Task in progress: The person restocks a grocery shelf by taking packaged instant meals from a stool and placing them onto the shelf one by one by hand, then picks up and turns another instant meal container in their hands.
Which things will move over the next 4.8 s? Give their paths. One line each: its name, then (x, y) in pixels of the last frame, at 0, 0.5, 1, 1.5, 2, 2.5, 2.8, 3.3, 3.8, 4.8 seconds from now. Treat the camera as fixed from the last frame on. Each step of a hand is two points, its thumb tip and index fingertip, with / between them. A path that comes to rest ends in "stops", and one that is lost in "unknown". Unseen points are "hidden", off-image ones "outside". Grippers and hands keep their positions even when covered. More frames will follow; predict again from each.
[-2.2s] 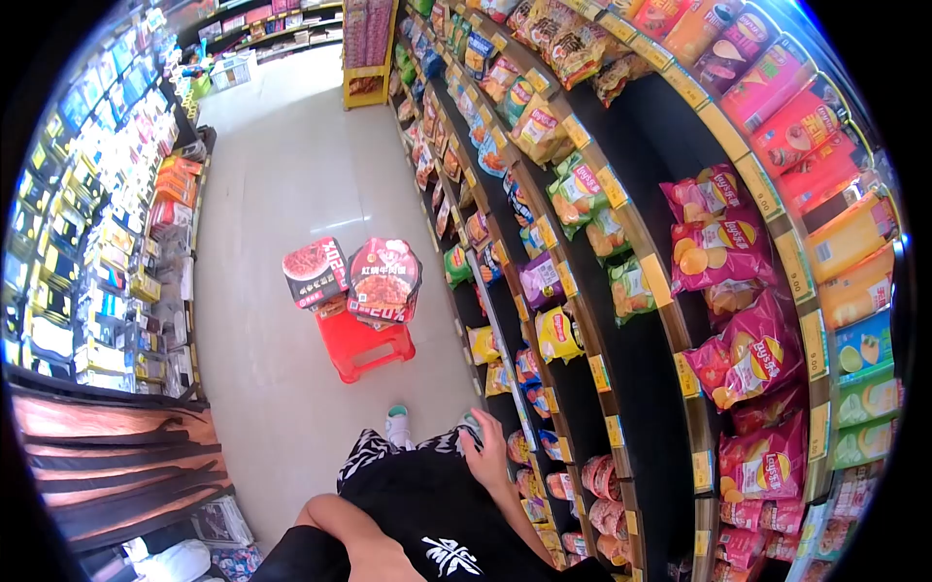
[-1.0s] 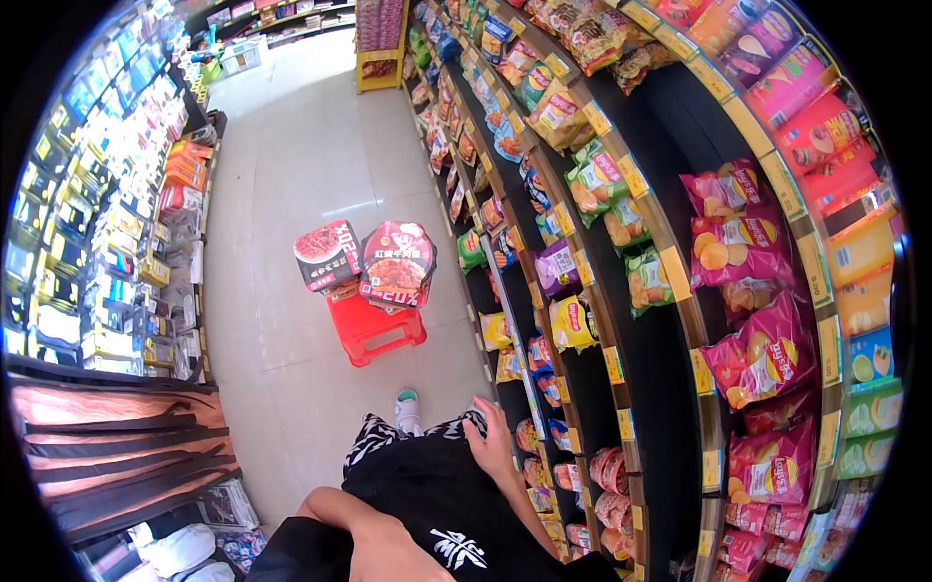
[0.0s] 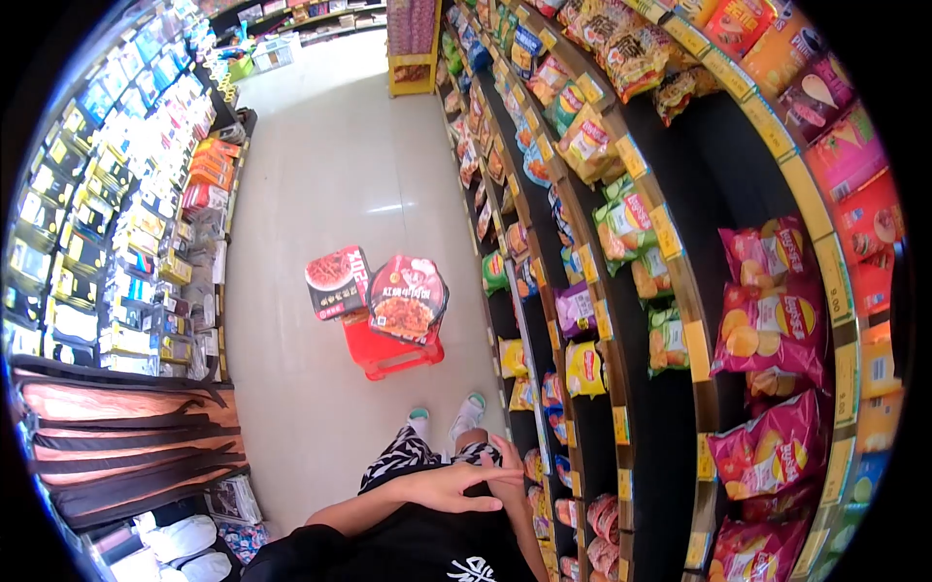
left hand: (498, 508)/(524, 470) (523, 478)/(542, 443) unknown
right hand: (484, 455)/(496, 436) (496, 416)/(506, 397) unknown

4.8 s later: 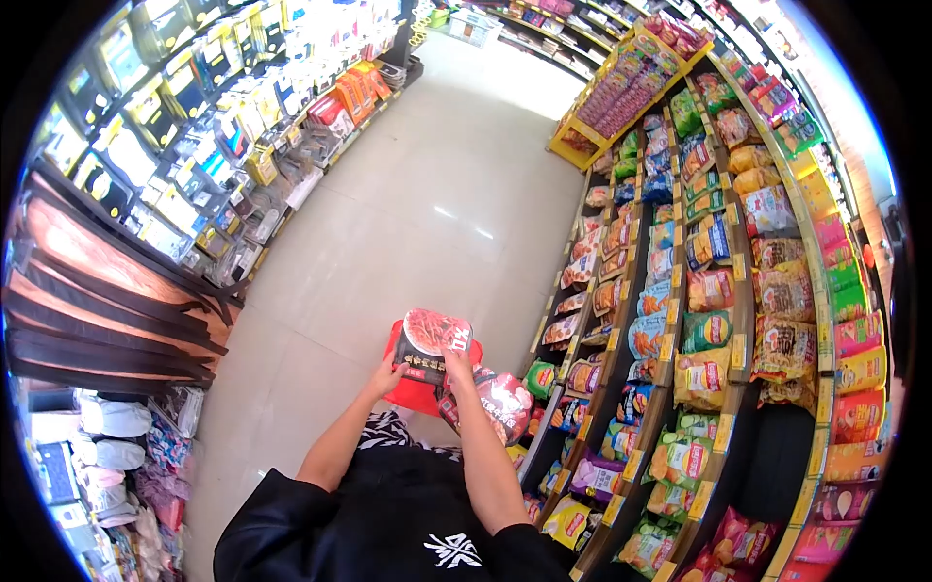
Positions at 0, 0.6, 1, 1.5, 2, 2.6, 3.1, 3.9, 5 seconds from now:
rectangular red and black instant meal box: (433, 346) (414, 332) (419, 405) (462, 497) (483, 548) outside outside outside outside
left hand: (407, 365)/(401, 349) (382, 361)/(380, 341) (341, 417)/(353, 376) (404, 468)/(419, 428) (460, 547)/(486, 516) unknown
right hand: (441, 346)/(446, 348) (433, 332)/(454, 327) (458, 486)/(480, 418) (475, 561)/(552, 549) outside outside outside outside outside

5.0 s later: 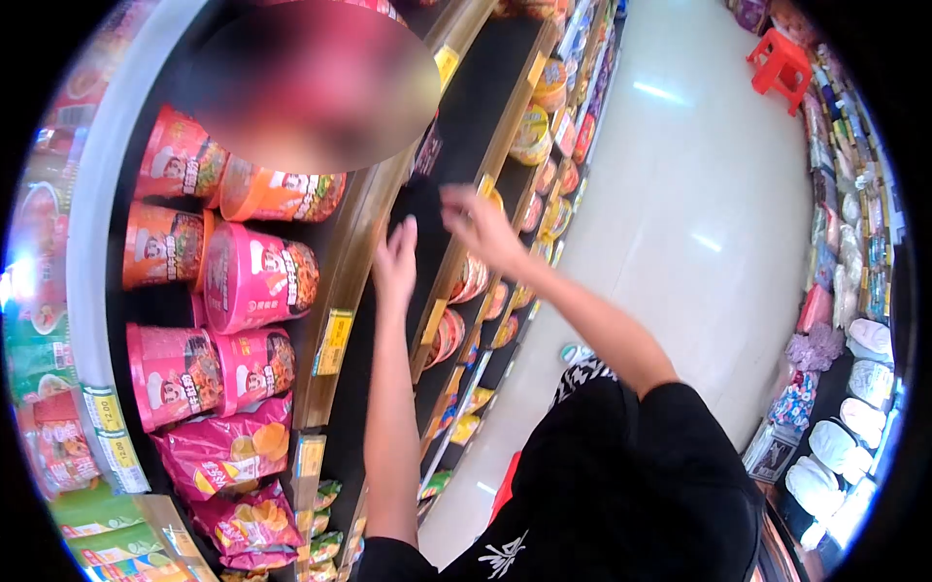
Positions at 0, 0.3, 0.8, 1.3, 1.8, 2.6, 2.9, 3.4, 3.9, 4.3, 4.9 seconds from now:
left hand: (416, 225)/(386, 206) (531, 394)/(530, 373) (514, 458)/(512, 447) (509, 498)/(505, 487) (495, 543)/(492, 533) (489, 555)/(489, 549) (484, 549)/(482, 541) (489, 539)/(488, 532) (488, 547)/(491, 543) (468, 580)/(467, 578) outside
right hand: (452, 219)/(452, 199) (547, 392)/(541, 387) (519, 457)/(514, 451) (517, 500)/(506, 497) (503, 537)/(499, 536) (489, 555)/(487, 556) (487, 549)/(483, 548) (497, 530)/(487, 535) (485, 520)/(479, 525) (477, 534)/(470, 531) outside/(439, 577)

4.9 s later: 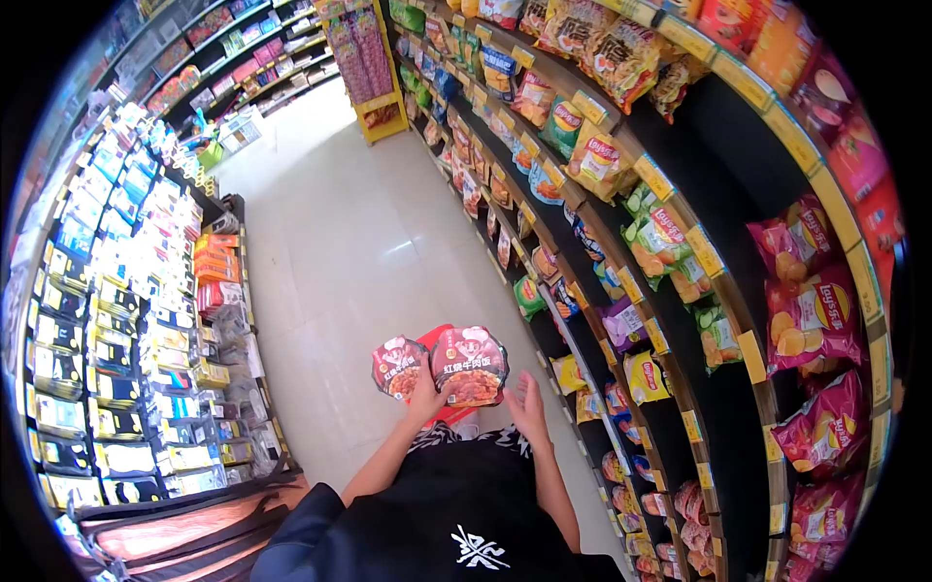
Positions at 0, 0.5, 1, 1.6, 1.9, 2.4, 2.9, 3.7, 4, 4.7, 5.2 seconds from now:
round red instant beef rice bowl: (469, 367) (475, 368) (476, 370) (477, 366) (476, 368) (474, 387) (490, 393) (498, 420) (497, 415) (492, 413) (491, 405)
left hand: (454, 384)/(424, 353) (454, 379)/(427, 347) (452, 381)/(427, 350) (449, 380)/(424, 351) (449, 385)/(435, 357) (434, 395)/(423, 360) (407, 428)/(423, 346) (431, 427)/(452, 384) (432, 424)/(452, 375) (430, 419)/(446, 377) (429, 418)/(442, 365)
right hand: (507, 392)/(524, 371) (494, 387)/(509, 363) (493, 388)/(506, 362) (488, 391)/(501, 358) (490, 396)/(502, 361) (504, 424)/(515, 387) (497, 458)/(528, 385) (486, 487)/(524, 421) (491, 474)/(537, 404) (493, 464)/(548, 390) (490, 462)/(543, 385)

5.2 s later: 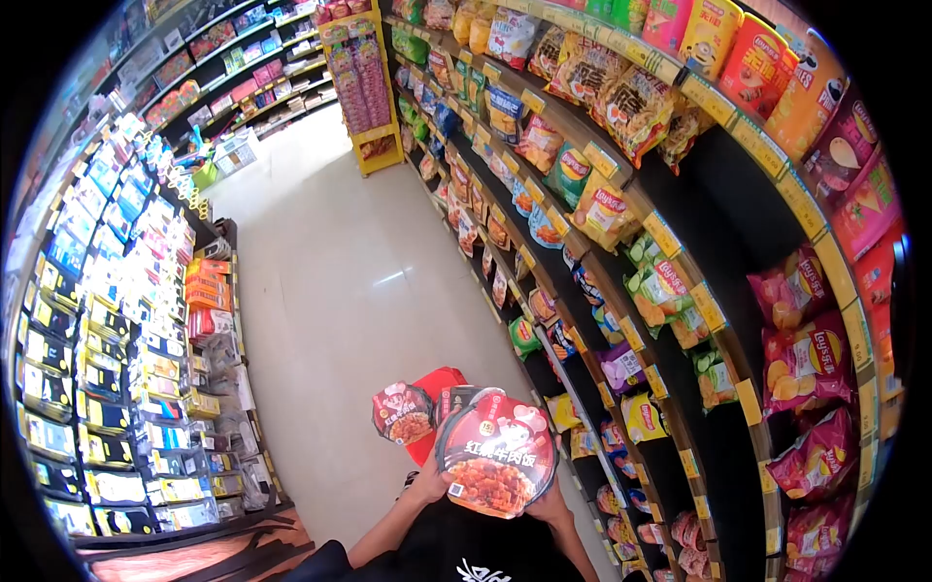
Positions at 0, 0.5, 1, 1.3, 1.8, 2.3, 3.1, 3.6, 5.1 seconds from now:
round red instant beef rice bowl: (497, 453) (495, 458) (494, 459) (509, 471) (568, 516) outside outside outside (741, 576)
left hand: (448, 478)/(454, 421) (446, 477)/(451, 433) (453, 476)/(451, 430) (465, 476)/(476, 436) (551, 524)/(562, 468) outside/(612, 549) outside/(627, 568) (629, 574)/(624, 570) (752, 558)/(752, 544)
right hand: (504, 513)/(553, 439) (501, 511)/(548, 443) (504, 512)/(543, 447) (505, 533)/(541, 473) (535, 558)/(572, 521) outside outside outside outside

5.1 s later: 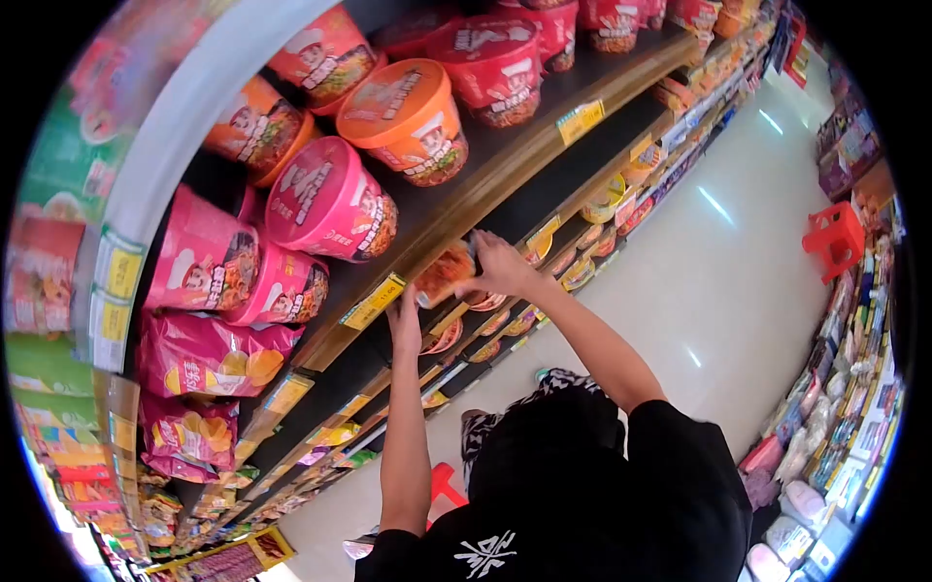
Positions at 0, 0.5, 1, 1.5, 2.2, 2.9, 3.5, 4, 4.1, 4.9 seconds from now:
round red instant beef rice bowl: (444, 272) (443, 254) (440, 243) stops
left hand: (401, 281)/(395, 275) (403, 246)/(395, 240) (434, 385)/(426, 370) (437, 481)/(426, 465) (404, 549)/(395, 538) (401, 568)/(398, 560) (385, 566)/(384, 559) (381, 564)/(381, 558) (379, 561)/(379, 556) (368, 541)/(371, 536)
right hand: (457, 294)/(468, 225) (452, 251)/(472, 221) (501, 376)/(497, 366) (440, 495)/(433, 489) (412, 556)/(406, 550) (412, 573)/(404, 567) (399, 570)/(393, 565) (395, 569)/(388, 564) (392, 567)/(386, 561) (381, 542)/(377, 536)

